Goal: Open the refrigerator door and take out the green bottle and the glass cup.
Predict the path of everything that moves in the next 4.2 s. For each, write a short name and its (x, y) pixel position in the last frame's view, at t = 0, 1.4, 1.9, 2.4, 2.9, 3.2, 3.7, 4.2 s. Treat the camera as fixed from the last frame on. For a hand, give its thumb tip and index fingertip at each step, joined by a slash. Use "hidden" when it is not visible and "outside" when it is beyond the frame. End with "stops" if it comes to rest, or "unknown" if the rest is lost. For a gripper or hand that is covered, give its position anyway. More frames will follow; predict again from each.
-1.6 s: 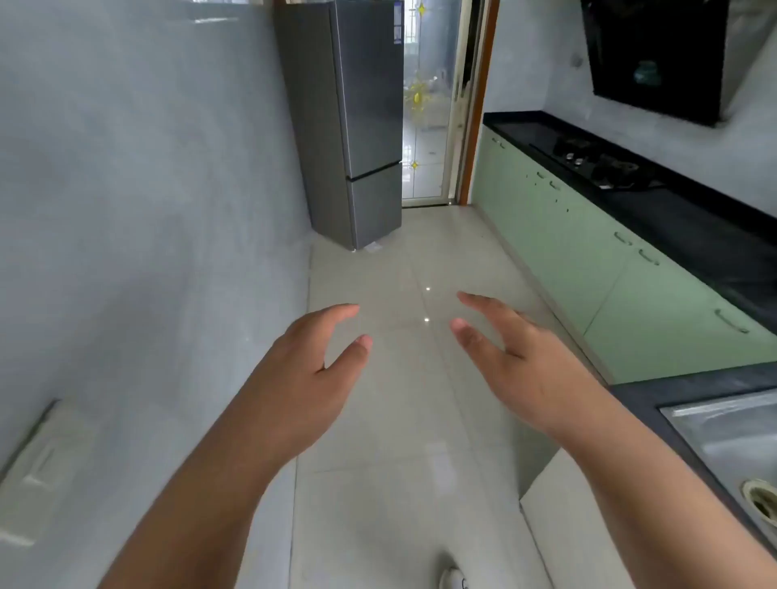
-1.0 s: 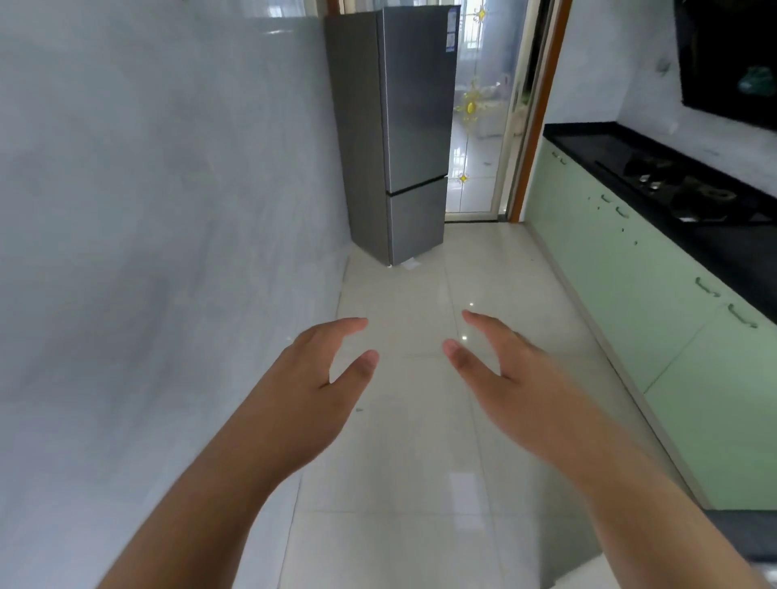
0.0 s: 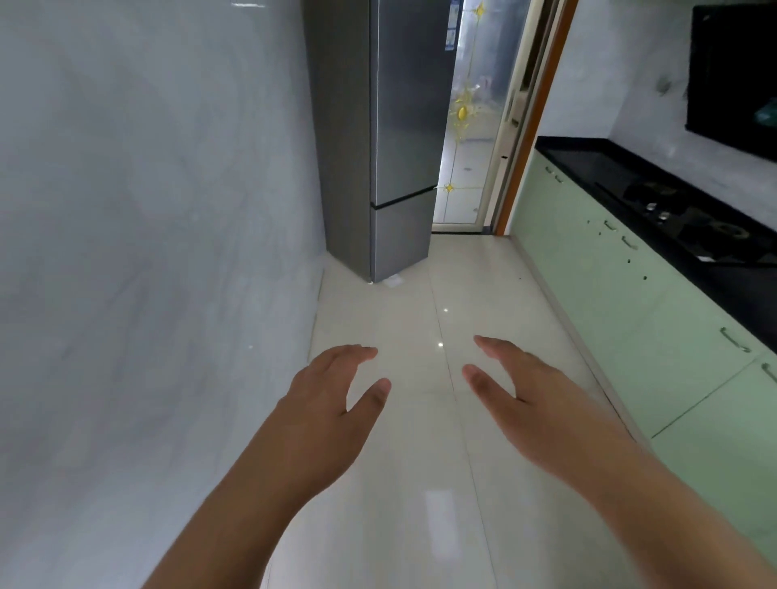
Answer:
left hand: (385, 377)/(378, 341) (423, 213)/(414, 206) (393, 172)/(391, 168) (394, 152)/(394, 151) (418, 129)/(412, 128) (424, 124)/(418, 123) (415, 113)/(413, 112) (401, 108)/(399, 107)
right hand: (472, 364)/(476, 329) (450, 200)/(448, 199) (416, 166)/(421, 166) (423, 153)/(429, 156) (441, 127)/(443, 131) (447, 122)/(448, 126) (437, 109)/(441, 113) (427, 102)/(431, 106)

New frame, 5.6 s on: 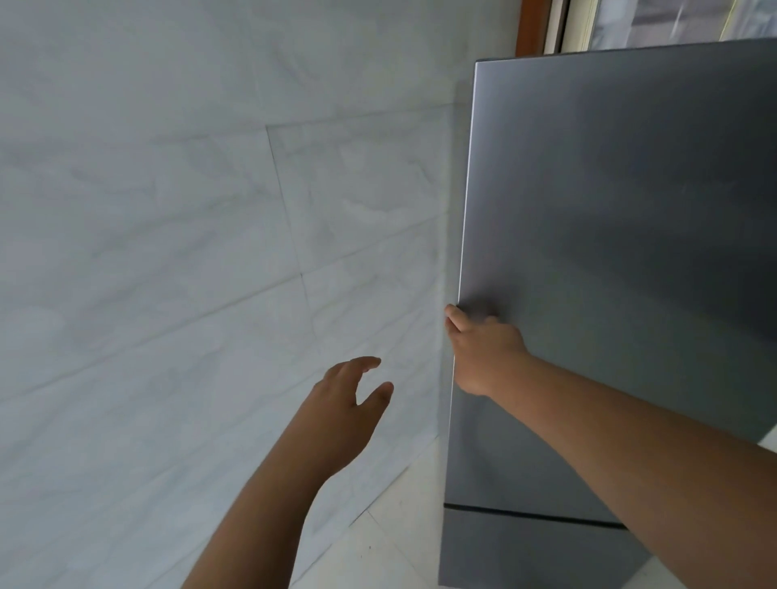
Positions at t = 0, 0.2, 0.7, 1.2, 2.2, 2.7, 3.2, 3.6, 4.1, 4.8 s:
gray upper refrigerator door: (613, 291) (615, 293) (623, 295) (634, 315) outside outside outside outside outside outside
green plastic bottle: hidden hidden hidden hidden (721, 490) (721, 490) (721, 490) (721, 490) (721, 490) outside
left hand: (389, 380)/(381, 355) (388, 378)/(382, 352) (371, 378)/(369, 351) (431, 399)/(434, 369) (650, 577)/(671, 532) outside outside outside outside (696, 444)/(704, 418)
right hand: (465, 361)/(450, 316) (464, 358)/(452, 321) (452, 354)/(452, 330) (443, 410)/(448, 371) outside outside outside outside outside outside

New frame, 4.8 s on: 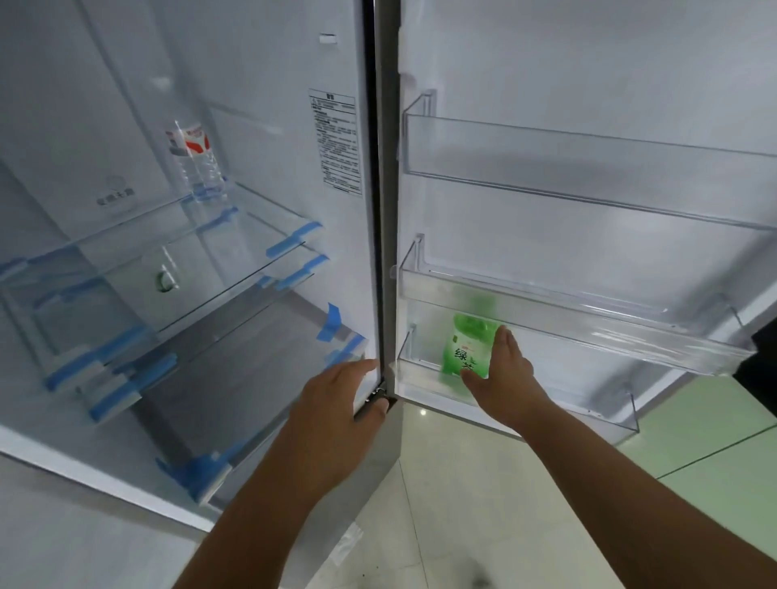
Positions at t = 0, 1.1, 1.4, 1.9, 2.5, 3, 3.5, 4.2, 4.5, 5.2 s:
green plastic bottle: (470, 340) (448, 365) (438, 371) (422, 364) (303, 361) (190, 404) (161, 426) (154, 437) (164, 429) (238, 387)
glass cup with green handle: (170, 272) (170, 272) (170, 272) (170, 272) (170, 272) (170, 272) (170, 272) (164, 272) (160, 274) (279, 311)
left hand: (384, 392)/(376, 354) (424, 358)/(408, 322) (412, 363)/(401, 317) (399, 379)/(394, 322) (290, 391)/(230, 335) (200, 364)/(108, 343) (199, 359)/(104, 347) (176, 366)/(77, 359) (170, 368)/(77, 358) (205, 399)/(136, 360)
right hand: (463, 369)/(499, 331) (457, 366)/(460, 335) (445, 371)/(454, 315) (412, 376)/(426, 309) (270, 374)/(239, 301) (210, 268)/(193, 253) (180, 274)/(185, 234) (151, 286)/(167, 245) (143, 288)/(162, 257) (250, 334)/(274, 300)

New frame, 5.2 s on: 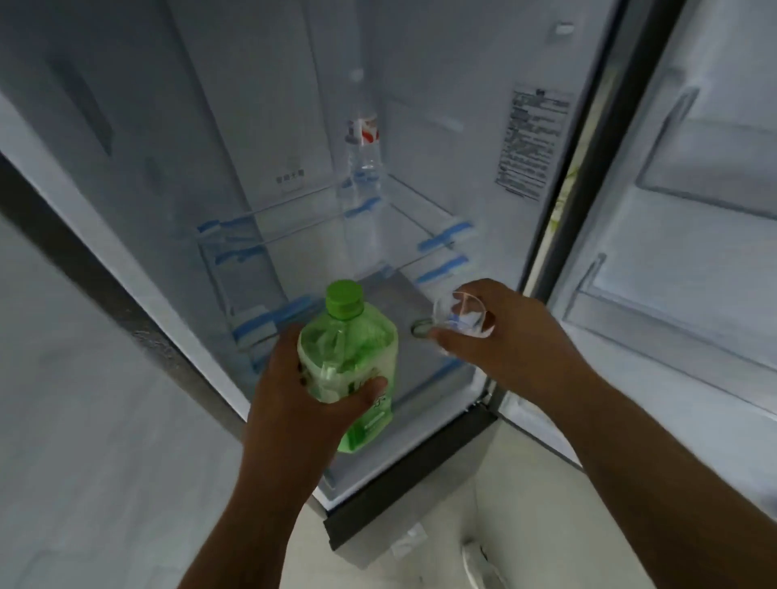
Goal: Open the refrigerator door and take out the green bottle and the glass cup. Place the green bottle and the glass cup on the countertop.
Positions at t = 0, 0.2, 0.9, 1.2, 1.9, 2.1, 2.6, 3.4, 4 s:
green plastic bottle: (350, 367) (403, 390) outside hidden hidden hidden hidden hidden hidden
glass cup with green handle: (456, 316) (534, 369) outside hidden hidden hidden hidden hidden hidden
left hand: (390, 391)/(332, 338) (438, 427)/(393, 363) outside unknown
right hand: (431, 334)/(451, 303) (503, 381)/(534, 346) outside unknown

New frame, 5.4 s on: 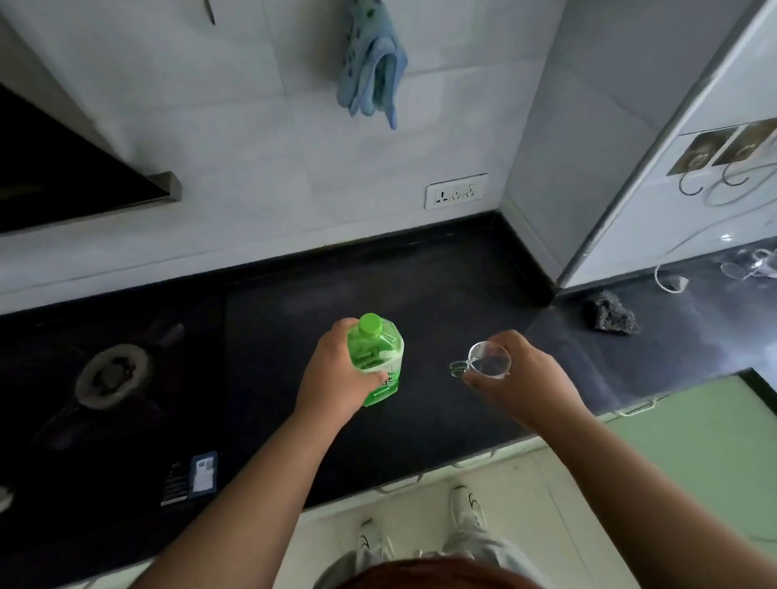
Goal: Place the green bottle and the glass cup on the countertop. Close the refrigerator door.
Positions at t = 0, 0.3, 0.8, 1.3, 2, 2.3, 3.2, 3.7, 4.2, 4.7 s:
green plastic bottle: (375, 358) (384, 344) (385, 345) (385, 342) (384, 341) (383, 341) (382, 338) (372, 351) stops
glass cup with green handle: (487, 362) (475, 329) (466, 321) (448, 334) (441, 348) (445, 354) (446, 360) (446, 360) (446, 360) hidden
left hand: (387, 376)/(364, 325) (389, 360)/(373, 316) (389, 360)/(369, 322) (387, 358)/(369, 318) (385, 358)/(368, 317) (384, 359)/(369, 317) (399, 347)/(357, 288) (305, 306)/(291, 287) (220, 363)/(204, 338) (148, 534)/(109, 510)
right hand: (461, 372)/(485, 349) (458, 345)/(472, 316) (454, 333)/(462, 314) (446, 339)/(447, 327) (440, 349)/(443, 351) (438, 361)/(449, 353) (436, 323)/(445, 292) (384, 290)/(391, 258) (313, 312)/(307, 275) (245, 418)/(217, 386)

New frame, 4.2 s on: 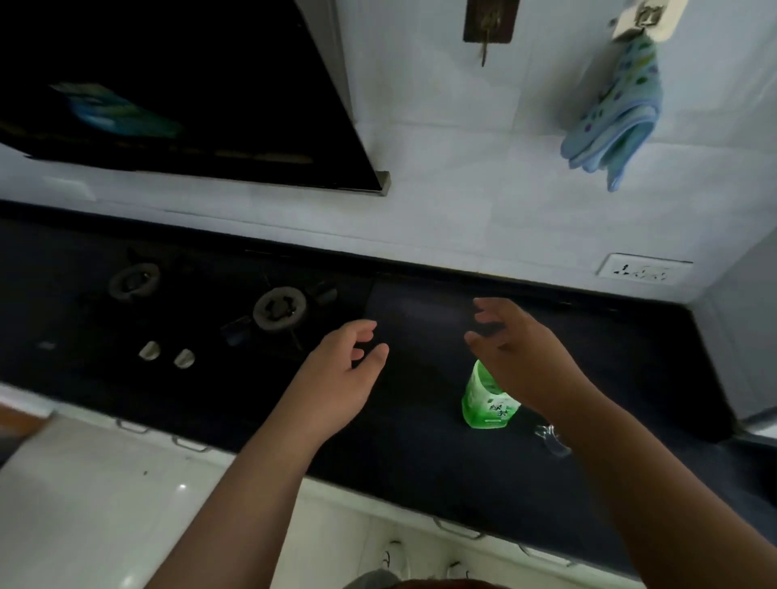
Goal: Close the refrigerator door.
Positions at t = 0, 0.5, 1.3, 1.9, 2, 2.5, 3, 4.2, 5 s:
left hand: (384, 342)/(376, 316) (301, 445)/(282, 412) outside unknown
right hand: (469, 333)/(474, 299) (385, 395)/(373, 359) outside outside outside outside outside outside unknown

